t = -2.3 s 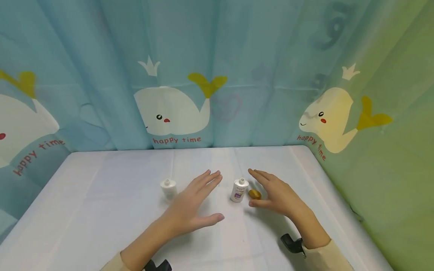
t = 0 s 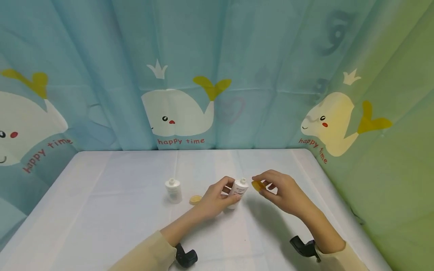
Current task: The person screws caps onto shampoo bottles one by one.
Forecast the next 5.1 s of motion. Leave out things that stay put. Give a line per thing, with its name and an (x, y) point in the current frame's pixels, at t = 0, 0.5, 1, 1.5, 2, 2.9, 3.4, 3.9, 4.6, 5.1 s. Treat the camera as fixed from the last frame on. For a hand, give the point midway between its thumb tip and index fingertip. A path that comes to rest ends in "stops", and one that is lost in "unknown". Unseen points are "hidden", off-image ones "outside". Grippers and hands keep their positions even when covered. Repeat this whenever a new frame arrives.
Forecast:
small white shampoo bottle: (237, 193) (229, 200) (226, 204) stops
gold bottle cap: (258, 185) (245, 186) (239, 191) (238, 189) (239, 192) (239, 190) (240, 192) (240, 190) (239, 192) (240, 194)
left hand: (239, 191) (233, 197) (232, 202) (229, 200) (230, 201) (229, 199) (231, 201) stops
right hand: (256, 187) (246, 187) (239, 192) (239, 195) (238, 195) (239, 193) (238, 195) (237, 191) (238, 194) (236, 197)

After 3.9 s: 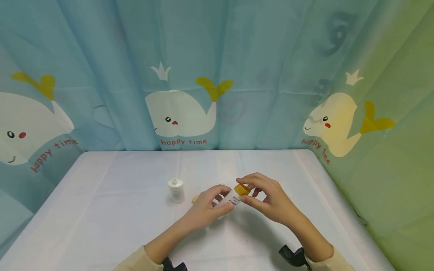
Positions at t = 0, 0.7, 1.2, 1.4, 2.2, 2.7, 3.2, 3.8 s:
right hand: (239, 191) (240, 194) (238, 196) (238, 194) (241, 194) (239, 194) (240, 192) (243, 202)

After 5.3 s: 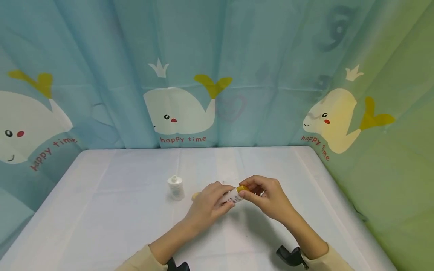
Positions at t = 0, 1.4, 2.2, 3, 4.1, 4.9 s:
small white shampoo bottle: (228, 198) (246, 189) (252, 188) stops
gold bottle cap: (242, 190) (249, 177) (256, 176) stops
left hand: (235, 198) (247, 182) (253, 182) (237, 175) (184, 169) (163, 178)
right hand: (240, 191) (253, 183) (258, 182) (255, 174) (217, 176) (196, 186)

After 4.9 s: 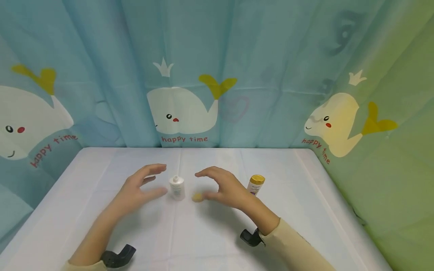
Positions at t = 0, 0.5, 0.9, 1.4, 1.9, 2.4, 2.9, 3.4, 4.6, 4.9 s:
small white shampoo bottle: (178, 188) (178, 188) (178, 188) (178, 188) (178, 188) (181, 189) (193, 191) (201, 197) stops
gold bottle cap: (198, 197) (198, 197) (198, 197) (197, 198) (199, 198) (207, 197) (215, 188) (218, 185) (216, 190) (215, 190)
left hand: (165, 178) (174, 186) (177, 187) (178, 185) (179, 187) (182, 186) (195, 192) (203, 196) (207, 198) (206, 198)
right hand: (198, 186) (192, 198) (189, 202) (189, 203) (194, 201) (200, 197) (211, 190) (215, 187) (214, 194) (212, 193)

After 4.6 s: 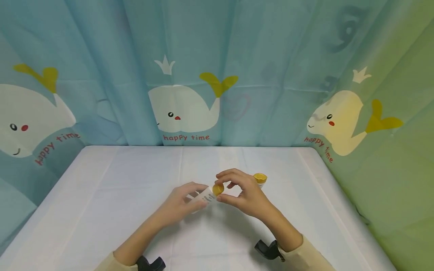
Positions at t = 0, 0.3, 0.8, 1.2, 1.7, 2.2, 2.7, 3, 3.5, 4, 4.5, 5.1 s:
small white shampoo bottle: (203, 199) (202, 198) (201, 196) (202, 197) (202, 197) (200, 196) (202, 197) (202, 198) (204, 198) (201, 205) (202, 209) (205, 203)

